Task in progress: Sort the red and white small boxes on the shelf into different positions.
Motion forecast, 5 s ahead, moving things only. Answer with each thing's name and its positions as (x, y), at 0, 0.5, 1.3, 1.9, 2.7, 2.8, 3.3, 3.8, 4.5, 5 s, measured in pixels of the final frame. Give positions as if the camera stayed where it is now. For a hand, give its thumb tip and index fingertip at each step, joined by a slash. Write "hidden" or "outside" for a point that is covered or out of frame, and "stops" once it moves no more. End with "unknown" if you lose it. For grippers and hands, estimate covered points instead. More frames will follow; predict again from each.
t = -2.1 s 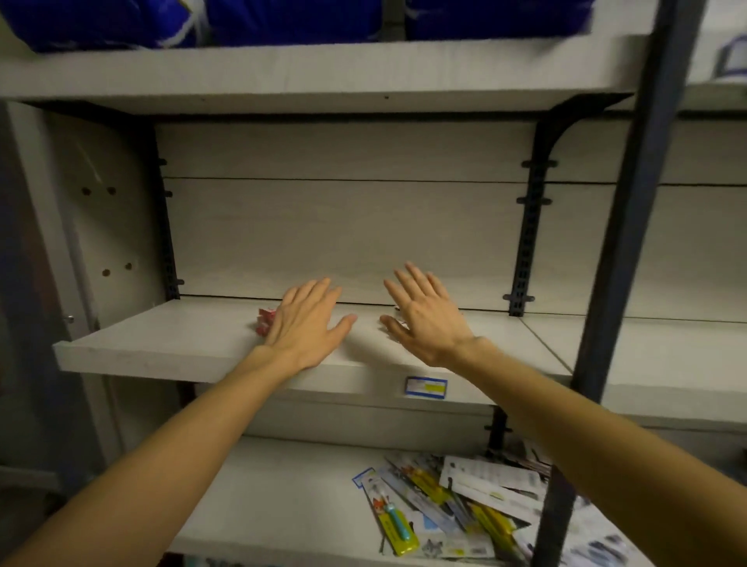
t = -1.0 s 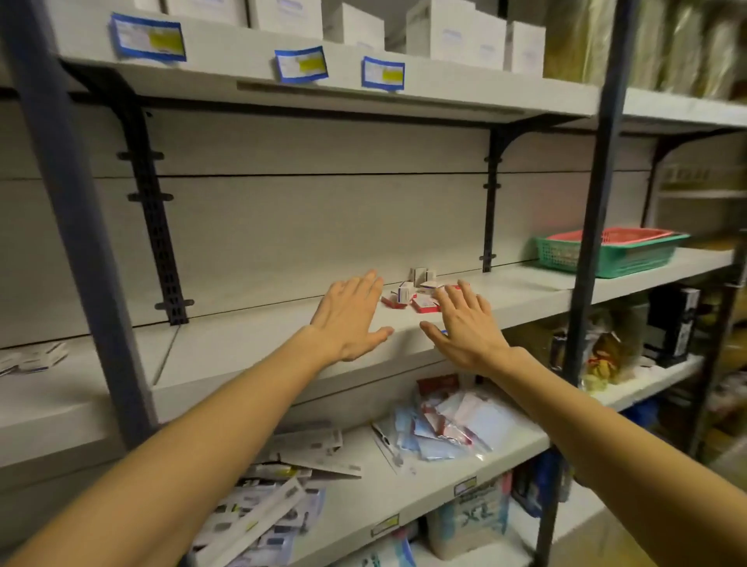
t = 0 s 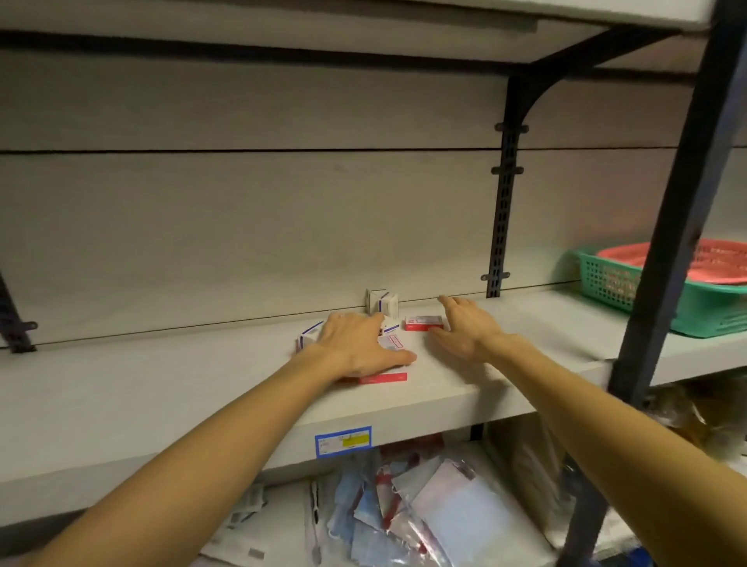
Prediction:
small red box: (391, 343) (395, 336) (113, 383) hidden outside outside outside outside outside outside
small red box: (424, 323) (422, 322) (218, 321) outside outside outside outside outside outside outside
left hand: (416, 351)/(383, 329) (423, 343)/(388, 311) (170, 399)/(129, 339) outside outside outside outside outside outside outside
right hand: (430, 328)/(441, 299) (424, 325)/(425, 305) (207, 342)/(219, 305) outside outside outside outside outside outside outside

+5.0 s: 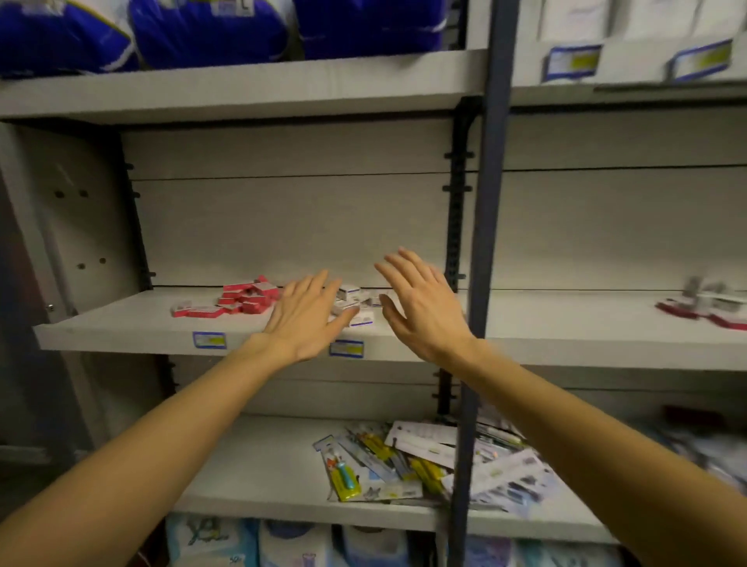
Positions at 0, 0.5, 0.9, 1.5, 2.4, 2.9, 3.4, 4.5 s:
small white and blue box: (475, 351) (475, 351) (475, 351) (690, 309) (587, 294) (429, 323) (290, 350) (346, 301)
small red box: outside outside outside outside (736, 289) (589, 315) (419, 338) (373, 267)
left hand: (356, 304)/(337, 277) (632, 340)/(614, 295) (733, 336)/(714, 299) (728, 320)/(724, 287) (705, 302)/(686, 271) (564, 336)/(540, 296) (378, 369)/(344, 320) (365, 285)/(346, 283)
right hand: (380, 296)/(380, 261) (697, 321)/(718, 276) outside outside outside (614, 328)/(595, 301) (421, 349)/(426, 306) (364, 269)/(378, 254)

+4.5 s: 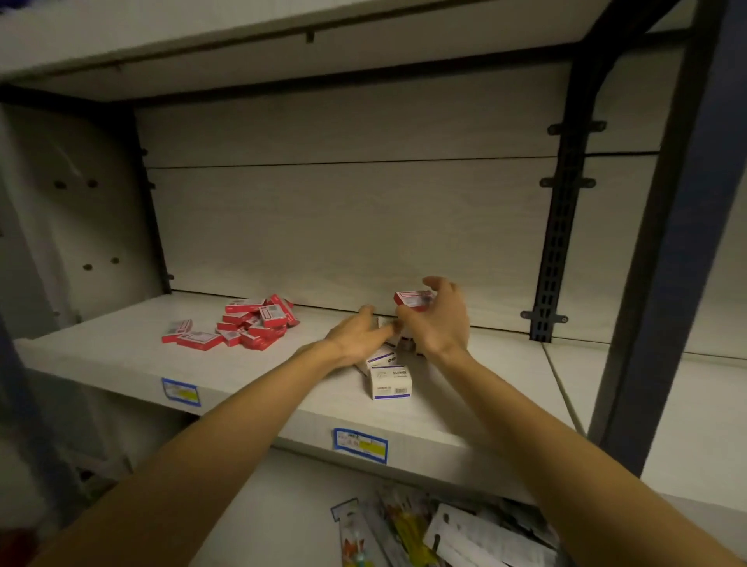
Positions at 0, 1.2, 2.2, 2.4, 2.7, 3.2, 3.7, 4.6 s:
small red box: (414, 299) (247, 296) stops
left hand: (400, 326)/(376, 315) (214, 302)/(209, 286) (572, 566)/(515, 440) outside outside outside outside outside
right hand: (399, 304)/(424, 280) (227, 298)/(250, 279) outside outside outside outside outside outside

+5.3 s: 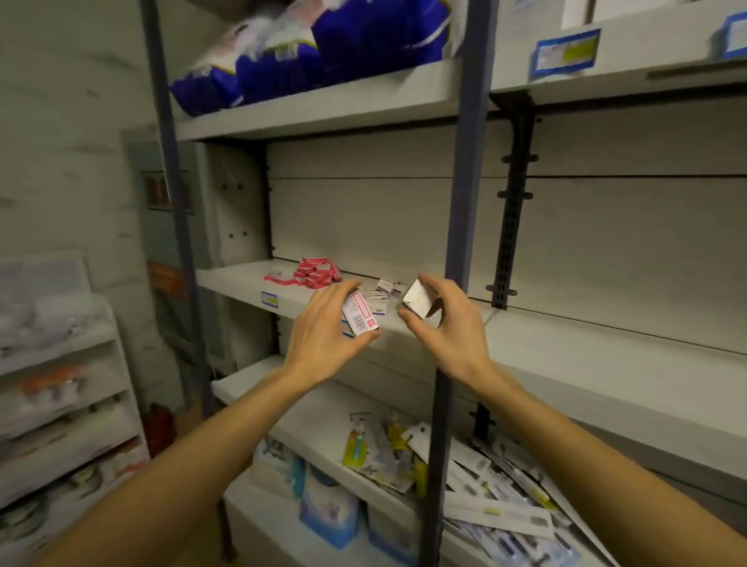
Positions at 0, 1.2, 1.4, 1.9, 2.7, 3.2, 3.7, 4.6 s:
small red box: (358, 313) (290, 273) (279, 270) (276, 268) (248, 268) hidden hidden hidden
small white and blue box: (420, 298) (372, 285) (367, 284) (367, 284) (367, 284) (367, 284) hidden hidden
left hand: (379, 331)/(358, 280) (304, 282)/(291, 260) (294, 278)/(282, 258) (296, 276)/(289, 265) (337, 304)/(341, 278) (522, 388)/(535, 345) outside outside
right hand: (403, 310)/(417, 279) (331, 265)/(340, 259) (309, 278)/(321, 270) (303, 279)/(325, 260) (348, 300)/(367, 277) (604, 390)/(665, 356) outside outside

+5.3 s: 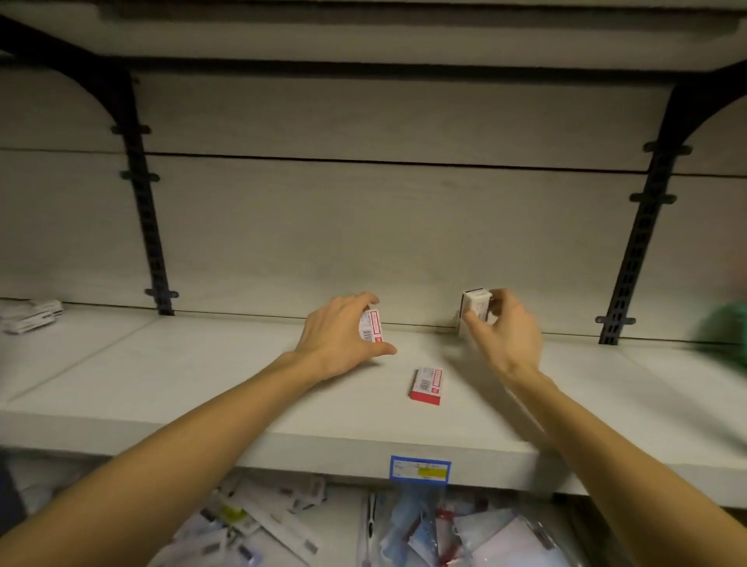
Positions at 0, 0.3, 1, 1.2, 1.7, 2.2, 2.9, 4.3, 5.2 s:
small red box: (370, 326) (256, 342) outside outside outside outside outside stops
small white and blue box: (475, 305) (355, 308) outside outside outside hidden hidden hidden hidden
left hand: (399, 346)/(378, 298) (285, 370)/(269, 303) outside outside outside outside outside outside (386, 405)/(393, 349)
right hand: (470, 309)/(483, 302) (337, 310)/(356, 298) outside outside outside outside outside outside/(35, 441) (452, 377)/(482, 349)

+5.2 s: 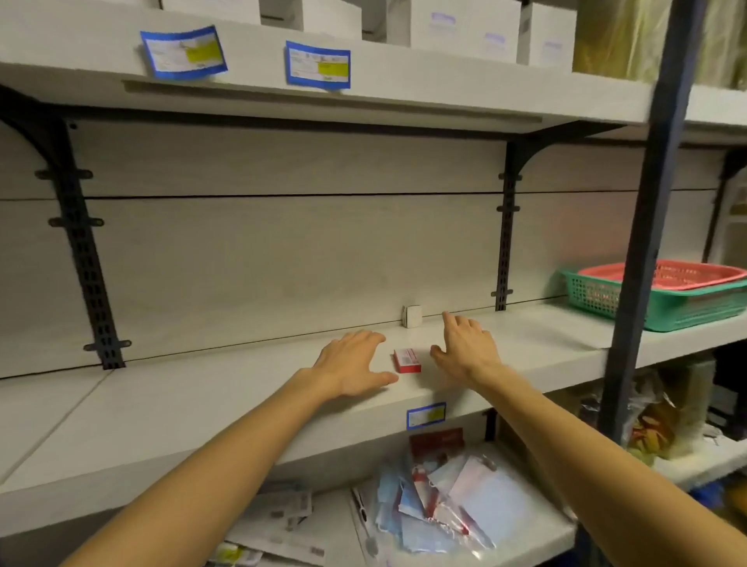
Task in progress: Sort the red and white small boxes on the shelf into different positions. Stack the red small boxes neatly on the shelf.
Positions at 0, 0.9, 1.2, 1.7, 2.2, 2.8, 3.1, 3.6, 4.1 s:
small red box: (406, 360) (395, 347) (376, 337) (183, 391) outside outside outside outside outside
small white and blue box: (412, 316) (412, 310) (403, 309) (285, 347) outside outside outside outside outside
left hand: (396, 374)/(383, 336) (415, 353)/(392, 331) (397, 348)/(375, 316) (222, 413)/(181, 342) outside outside outside outside outside
right hand: (431, 344)/(444, 321) (409, 306)/(417, 304) (395, 315)/(406, 294) (284, 360)/(296, 330) outside outside outside outside outside

